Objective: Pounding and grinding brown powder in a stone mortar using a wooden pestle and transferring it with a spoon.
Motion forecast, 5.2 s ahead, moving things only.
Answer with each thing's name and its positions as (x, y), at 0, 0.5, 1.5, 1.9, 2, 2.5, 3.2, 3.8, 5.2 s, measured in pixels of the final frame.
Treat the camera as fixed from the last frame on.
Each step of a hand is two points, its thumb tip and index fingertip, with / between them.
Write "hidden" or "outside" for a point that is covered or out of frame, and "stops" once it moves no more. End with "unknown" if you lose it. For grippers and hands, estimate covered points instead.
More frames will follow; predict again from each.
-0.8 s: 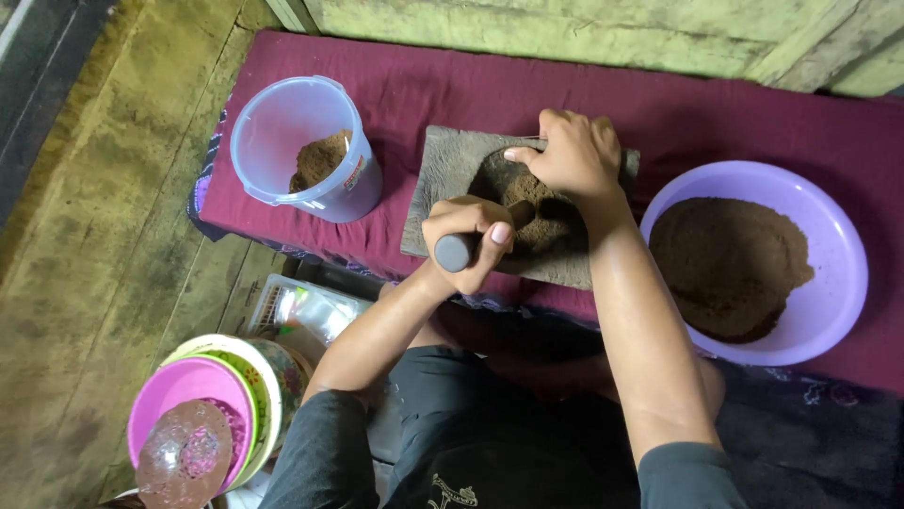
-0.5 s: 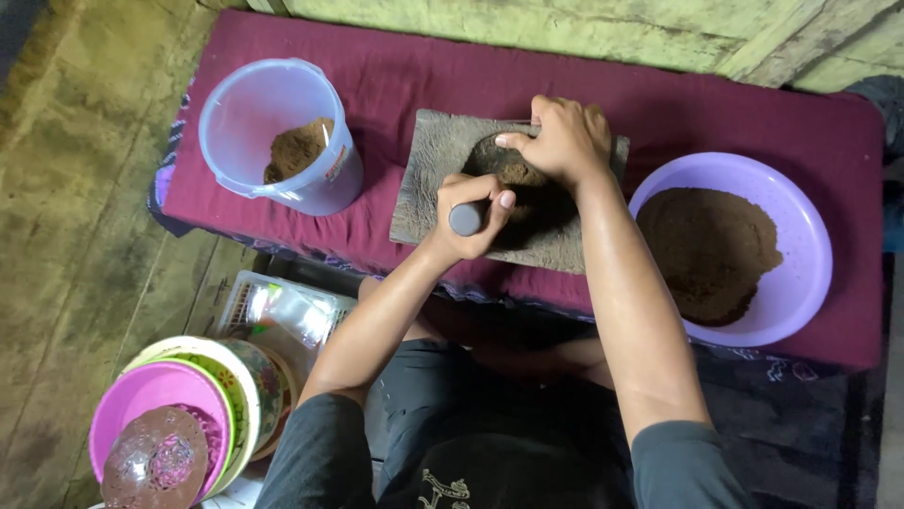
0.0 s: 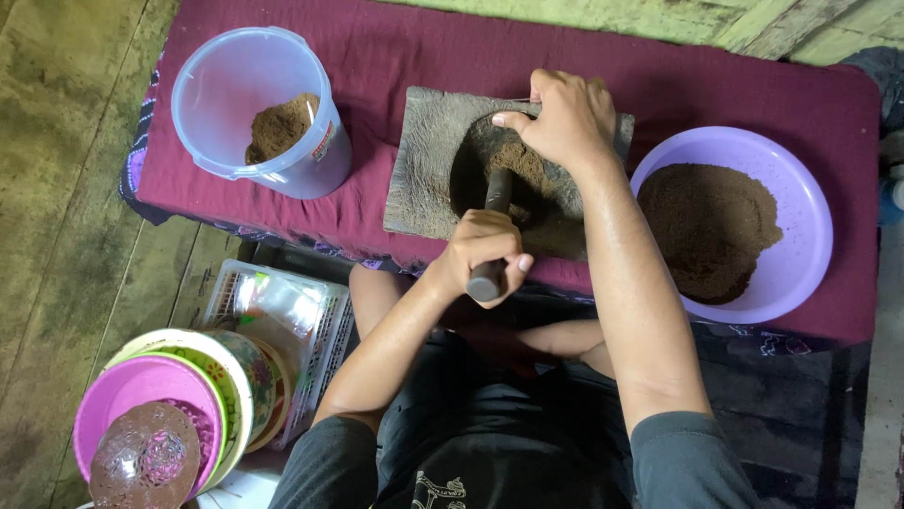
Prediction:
dark wooden pestle: (492, 233) (488, 240) (491, 239) (491, 230) (481, 218) (518, 209) (517, 209) (526, 213) (482, 227)
left hand: (526, 255)/(502, 271) (525, 264)/(500, 278) (523, 268)/(501, 282) (515, 240)/(497, 264) (501, 215)/(488, 241) (531, 187)/(514, 226) (532, 199)/(520, 225) (530, 200)/(514, 227) (525, 220)/(506, 249)

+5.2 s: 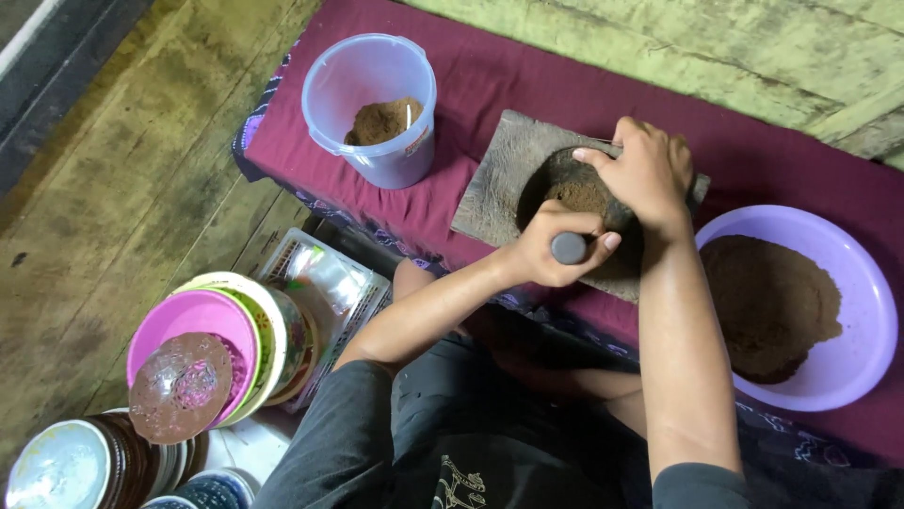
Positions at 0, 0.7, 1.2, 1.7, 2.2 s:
dark wooden pestle: (568, 235) (557, 220) stops
left hand: (613, 236)/(585, 261) (596, 219)/(571, 243) (596, 215)/(571, 241) (600, 219)/(573, 247) (595, 224)/(565, 246)

